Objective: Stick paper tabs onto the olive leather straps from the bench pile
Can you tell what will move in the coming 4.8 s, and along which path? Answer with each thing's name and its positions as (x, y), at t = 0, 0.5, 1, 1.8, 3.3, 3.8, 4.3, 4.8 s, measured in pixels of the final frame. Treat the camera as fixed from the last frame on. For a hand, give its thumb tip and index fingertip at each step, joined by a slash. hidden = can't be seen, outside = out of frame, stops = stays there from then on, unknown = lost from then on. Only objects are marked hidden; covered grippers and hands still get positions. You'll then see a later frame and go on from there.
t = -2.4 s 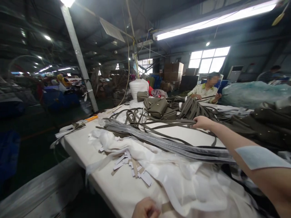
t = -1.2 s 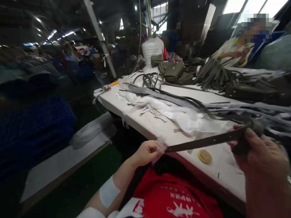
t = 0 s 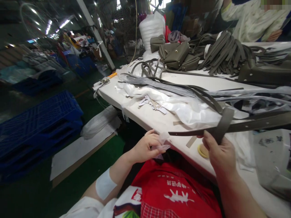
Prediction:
pair of olive leather straps: (222, 124) (222, 122) (222, 121) (211, 118) (212, 120) (202, 117) (207, 127) (201, 126)
translucent plastic sleeve: (163, 143) (166, 146) (166, 148) (170, 153) (175, 144) (177, 141) (179, 148) (180, 145)
left hand: (166, 151)/(163, 156) (166, 158)/(164, 158) (168, 159)/(167, 160) (177, 159)/(174, 163) (179, 151)/(173, 157) (180, 143)/(178, 154) (180, 149)/(182, 137) (181, 140)/(182, 151)

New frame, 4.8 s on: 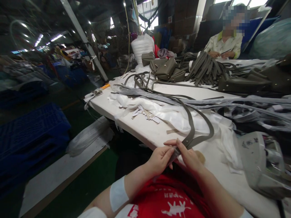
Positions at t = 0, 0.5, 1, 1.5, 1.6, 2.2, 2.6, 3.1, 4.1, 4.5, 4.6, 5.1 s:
pair of olive leather straps: (191, 134) (198, 137) (188, 135) (185, 139) (184, 137) (181, 139) (178, 136) (176, 133) (176, 134) (171, 141) (170, 142) (175, 141)
translucent plastic sleeve: (174, 155) (171, 157) (172, 151) (172, 152) (172, 150) (166, 151) (168, 147) (166, 147) (164, 150) (164, 151) (164, 150) (166, 155)
left hand: (174, 149)/(176, 161) (172, 150)/(174, 161) (174, 144)/(174, 156) (173, 145)/(174, 156) (173, 142)/(175, 152) (166, 145)/(168, 156) (168, 141)/(169, 152) (166, 139)/(166, 151) (166, 141)/(167, 152) (165, 141)/(168, 152) (166, 140)/(169, 150) (171, 136)/(175, 145)
right hand: (178, 140)/(169, 144) (211, 121)/(205, 126) (193, 128)/(187, 122) (195, 116)/(186, 117) (190, 119)/(177, 122) (198, 114)/(188, 114) (180, 122)/(174, 126) (173, 128)/(166, 126) (166, 133)/(157, 135) (175, 125)/(166, 127) (170, 129)/(160, 132) (183, 106)/(174, 109)

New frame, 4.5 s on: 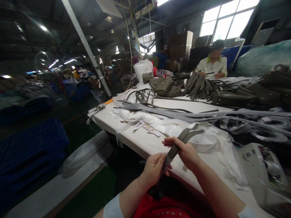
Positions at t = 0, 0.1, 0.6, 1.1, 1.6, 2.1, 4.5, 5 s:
pair of olive leather straps: (172, 153) (170, 154) (174, 152) (176, 122) (175, 104) (170, 98) hidden (173, 113)
translucent plastic sleeve: (165, 163) (165, 163) (167, 167) (165, 149) (158, 143) (161, 144) hidden (173, 113)
left hand: (166, 153)/(169, 165) (167, 152)/(170, 163) (171, 147)/(175, 157) (170, 122)/(176, 131) (174, 95)/(177, 108) (180, 38)/(181, 75) unknown
right hand: (174, 137)/(166, 140) (170, 141)/(161, 145) (179, 120)/(171, 123) (174, 86)/(161, 101) (170, 22)/(157, 73) unknown

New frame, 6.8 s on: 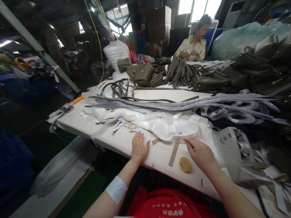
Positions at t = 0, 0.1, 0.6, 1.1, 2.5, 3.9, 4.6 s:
translucent plastic sleeve: hidden hidden hidden hidden (148, 119) (138, 104) (136, 134)
left hand: (148, 141)/(144, 133) (148, 141)/(145, 134) (147, 142)/(146, 138) (147, 142)/(147, 139) (146, 143)/(146, 141) (138, 134)/(124, 127) (80, 152)/(82, 143)
right hand: (186, 143)/(182, 141) (182, 135)/(178, 135) (180, 143)/(178, 141) (179, 143)/(181, 144) (152, 121)/(154, 120) (147, 102)/(145, 101) (181, 120)/(176, 120)

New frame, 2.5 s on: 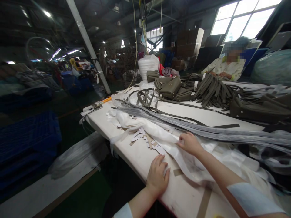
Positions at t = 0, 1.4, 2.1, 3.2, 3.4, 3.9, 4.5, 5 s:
translucent plastic sleeve: (172, 138) (171, 123) (161, 158) outside outside (186, 200) outside outside
left hand: (167, 170)/(168, 167) (162, 157)/(151, 145) (101, 159)/(105, 149) outside outside outside outside/(178, 217) outside
right hand: (177, 142)/(179, 142) (184, 124)/(180, 122) (225, 157)/(214, 154) (202, 204)/(195, 205) outside/(176, 217) (212, 202)/(214, 179) outside outside

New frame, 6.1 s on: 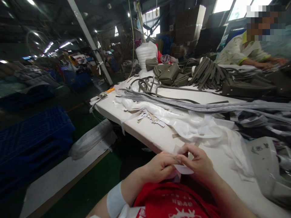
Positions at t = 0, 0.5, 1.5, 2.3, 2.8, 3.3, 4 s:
translucent plastic sleeve: (181, 164) (172, 162) (176, 163) (163, 129) (163, 129) (164, 129) (162, 144)
pair of olive leather straps: (182, 99) (182, 99) (182, 99) (174, 94) (175, 96) (179, 85) (193, 100)
left hand: (177, 167)/(185, 174) (177, 162)/(178, 166) (179, 171)/(182, 176) (166, 134)/(164, 140) unknown
right hand: (179, 154)/(183, 155) (178, 158)/(178, 162) (175, 154)/(175, 159) (190, 101)/(190, 102) (190, 103)/(192, 104) (203, 86)/(204, 88) (196, 103)/(203, 108)

